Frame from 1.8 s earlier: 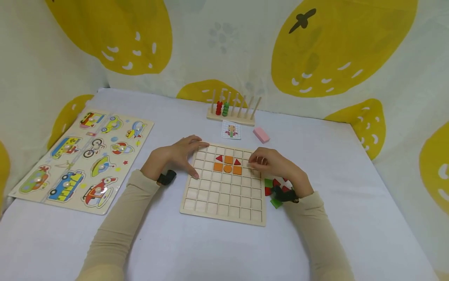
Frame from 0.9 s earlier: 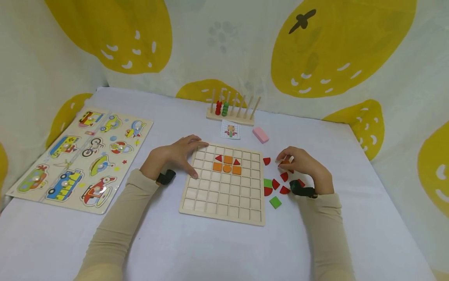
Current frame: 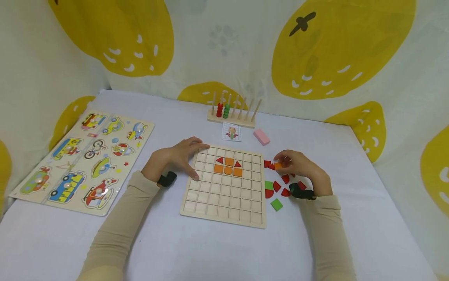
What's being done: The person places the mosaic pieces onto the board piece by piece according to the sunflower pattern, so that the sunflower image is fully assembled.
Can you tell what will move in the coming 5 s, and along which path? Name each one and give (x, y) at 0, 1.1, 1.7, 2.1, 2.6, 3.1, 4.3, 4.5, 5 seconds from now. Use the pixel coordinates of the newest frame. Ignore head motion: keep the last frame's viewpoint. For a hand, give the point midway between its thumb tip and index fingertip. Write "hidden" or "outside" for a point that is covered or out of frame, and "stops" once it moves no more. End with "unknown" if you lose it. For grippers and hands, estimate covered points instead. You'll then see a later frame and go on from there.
orange square tile: (278, 165) (269, 165) (246, 173) (232, 180) (227, 180) stops
right hand: (281, 166) (272, 166) (249, 174) (235, 183) (229, 184) (232, 183) (274, 172) stops

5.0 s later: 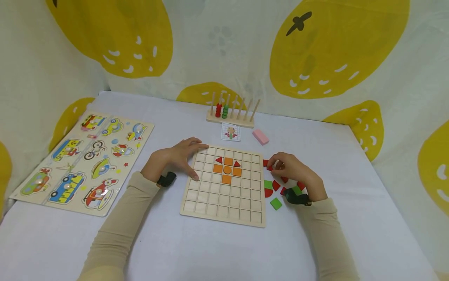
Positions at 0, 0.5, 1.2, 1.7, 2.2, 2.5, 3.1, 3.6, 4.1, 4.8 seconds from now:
red triangle tile: (270, 168) (270, 169) (270, 168) (266, 174) (251, 180) (241, 182) (237, 182) stops
right hand: (275, 171) (274, 171) (276, 174) (267, 177) (252, 185) (244, 188) (242, 184) (241, 184) (256, 177) (286, 169)

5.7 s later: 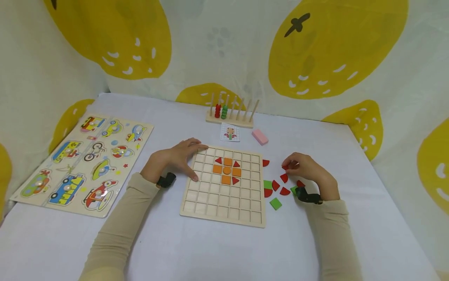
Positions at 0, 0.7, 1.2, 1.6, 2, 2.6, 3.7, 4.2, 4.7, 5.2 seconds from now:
red triangle tile: (286, 167) (282, 166) (276, 167) (259, 169) (242, 170) (218, 176) stops
right hand: (290, 170) (285, 169) (278, 171) (261, 172) (243, 173) (218, 180) (230, 178) (250, 177) (270, 182) (273, 180)

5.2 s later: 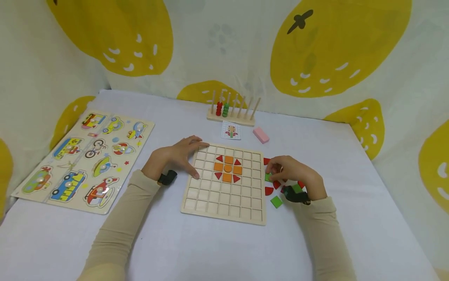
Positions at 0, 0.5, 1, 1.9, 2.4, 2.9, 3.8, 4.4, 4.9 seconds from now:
green square tile: (269, 177) (269, 174) (266, 175) (236, 188) (229, 189) stops
right hand: (274, 178) (273, 176) (270, 177) (239, 193) (232, 193) (230, 192) (257, 172) (273, 162) (270, 163)

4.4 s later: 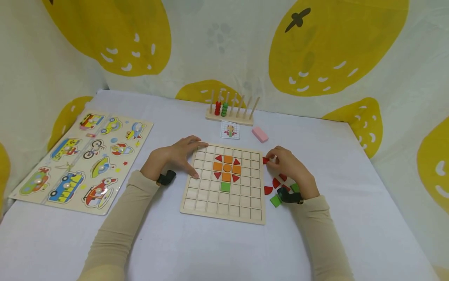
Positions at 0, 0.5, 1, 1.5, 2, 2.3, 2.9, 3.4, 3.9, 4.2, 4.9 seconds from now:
red quarter-circle tile: (266, 160) (267, 159) (269, 163) (270, 162) (258, 171) (250, 178) (238, 188) stops
right hand: (272, 161) (270, 162) (273, 164) (272, 165) (261, 174) (253, 182) (241, 193) (240, 194) (240, 193) (243, 190) (266, 174)

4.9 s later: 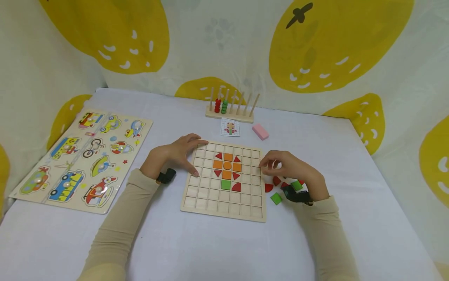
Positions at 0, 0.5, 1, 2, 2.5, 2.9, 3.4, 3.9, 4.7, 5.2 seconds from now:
red quarter-circle tile: (269, 187) (268, 187) (273, 179) (278, 169) (275, 171) (263, 177) (250, 186) (246, 188) stops
right hand: (266, 173) (273, 185) (276, 175) (280, 171) (277, 173) (264, 181) (251, 191) (251, 192) (265, 181) (284, 175)

